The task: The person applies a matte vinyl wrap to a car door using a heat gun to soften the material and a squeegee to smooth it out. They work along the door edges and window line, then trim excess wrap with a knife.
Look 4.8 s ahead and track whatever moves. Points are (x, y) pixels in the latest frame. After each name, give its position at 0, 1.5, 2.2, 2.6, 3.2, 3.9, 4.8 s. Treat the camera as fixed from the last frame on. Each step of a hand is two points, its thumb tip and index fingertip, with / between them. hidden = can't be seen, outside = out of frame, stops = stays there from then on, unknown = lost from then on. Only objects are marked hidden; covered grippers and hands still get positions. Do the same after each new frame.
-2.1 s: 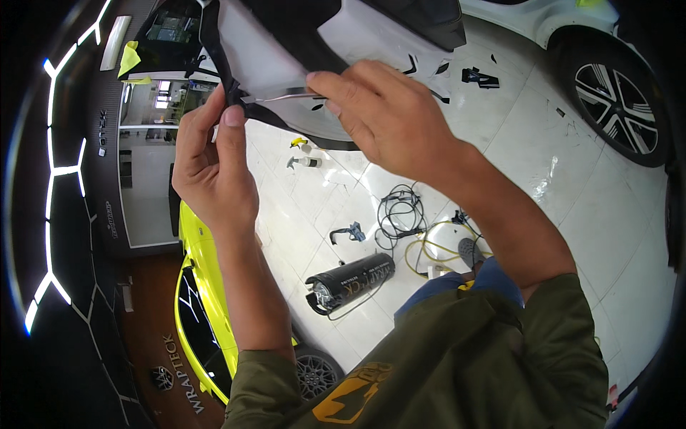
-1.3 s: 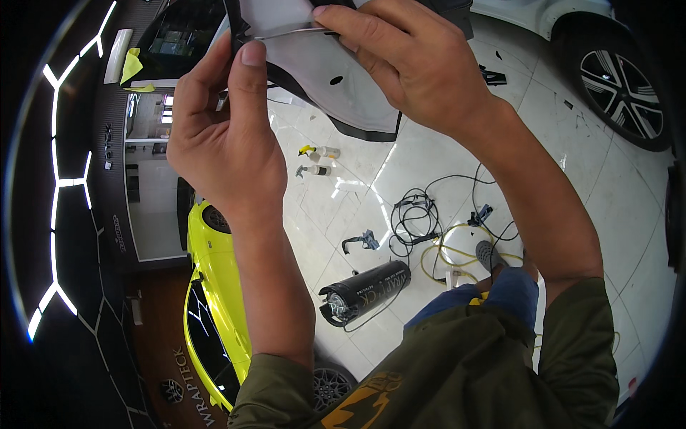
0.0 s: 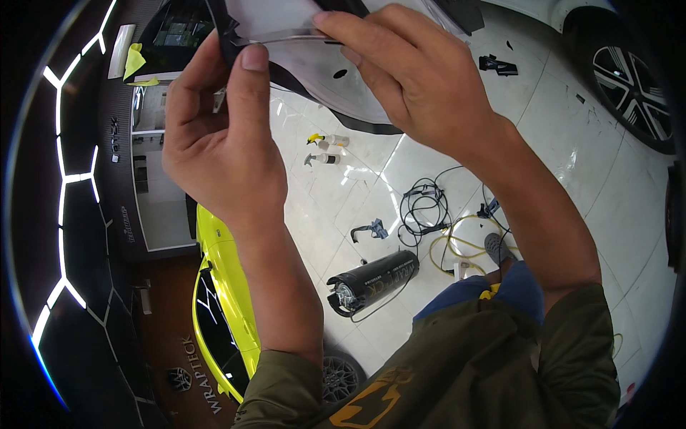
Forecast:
metal snap-off utility knife: (305, 34) (310, 14) outside outside outside outside outside
left hand: (253, 49)/(225, 41) (264, 41)/(237, 37) (272, 48)/(253, 25) (277, 40)/(257, 23) (280, 37)/(255, 23) (279, 37)/(252, 23) (273, 33)/(251, 18)
right hand: (360, 55)/(323, 16) (368, 34)/(340, 5) (292, 22)/(301, 23) (292, 12)/(305, 21) (295, 18)/(306, 22) (298, 7)/(309, 17) (298, 2)/outside

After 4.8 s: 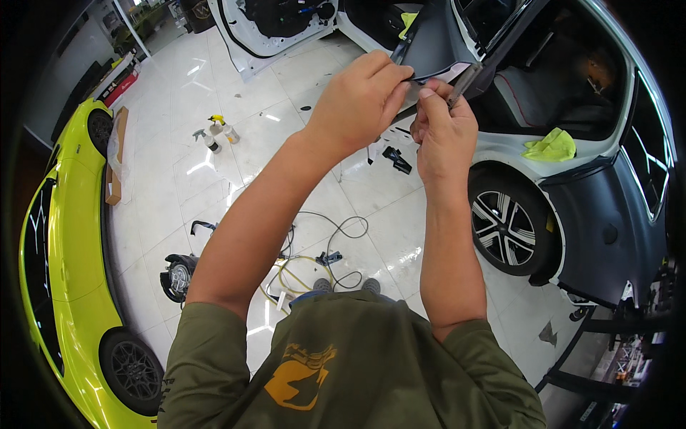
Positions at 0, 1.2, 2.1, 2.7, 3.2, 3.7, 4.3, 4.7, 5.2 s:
metal snap-off utility knife: (459, 90) (467, 80) (489, 133) (464, 122) (460, 114) (457, 113) (451, 113) stops
left hand: (403, 84)/(410, 71) (415, 84)/(416, 72) (422, 91)/(434, 90) (424, 86)/(432, 87) (425, 85)/(432, 85) (423, 85)/(429, 85) (420, 84)/(423, 90) (418, 84)/(420, 91) (421, 84)/(419, 96)
right hand: (426, 91)/(422, 88) (436, 83)/(439, 87) (475, 157)/(480, 134) (460, 144)/(463, 119) (457, 137)/(460, 113) (456, 135)/(456, 110) (448, 136)/(452, 109) (446, 138)/(452, 111) (449, 140)/(454, 114)

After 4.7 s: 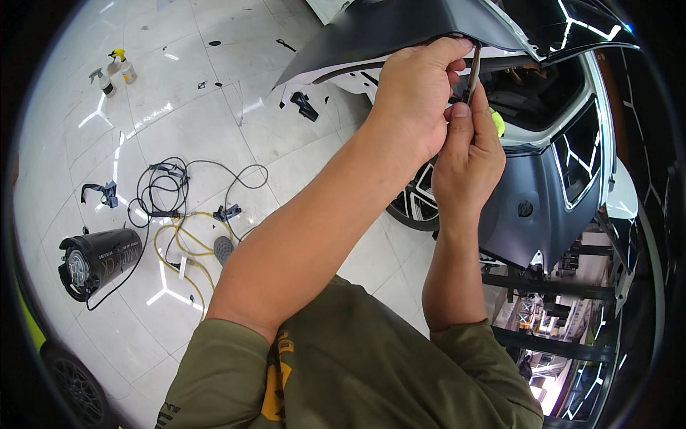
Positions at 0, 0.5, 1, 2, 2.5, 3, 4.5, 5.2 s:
metal snap-off utility knife: (472, 84) (472, 84) (473, 82) (490, 112) (471, 94) (465, 93) (452, 88) (464, 91)
left hand: (466, 43)/(459, 49) (464, 43)/(456, 54) (464, 45)/(454, 54) (455, 44)/(454, 49) (443, 41)/(443, 48) (447, 45)/(444, 52) (436, 39)/(431, 44) (436, 36)/(430, 44)
right hand: (461, 107)/(471, 81) (463, 110)/(472, 85) (468, 112)/(474, 86) (484, 132)/(484, 112) (471, 122)/(466, 110) (462, 128)/(470, 103) (445, 119)/(459, 92) (460, 131)/(476, 91)

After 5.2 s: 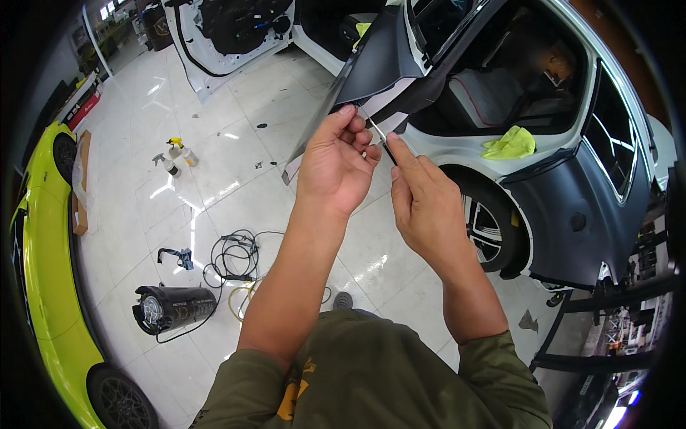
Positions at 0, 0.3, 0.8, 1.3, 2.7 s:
metal snap-off utility knife: (385, 142) (382, 135) (383, 130) (441, 160) (383, 105)
left hand: (346, 108)/(348, 115) (350, 108)/(352, 114) (359, 109)/(356, 118) (355, 138)/(360, 132) (339, 105)/(347, 87)
right hand: (398, 176)/(392, 137) (399, 181)/(396, 138) (407, 184)/(401, 137) (445, 191)/(447, 173) (360, 107)/(353, 113)

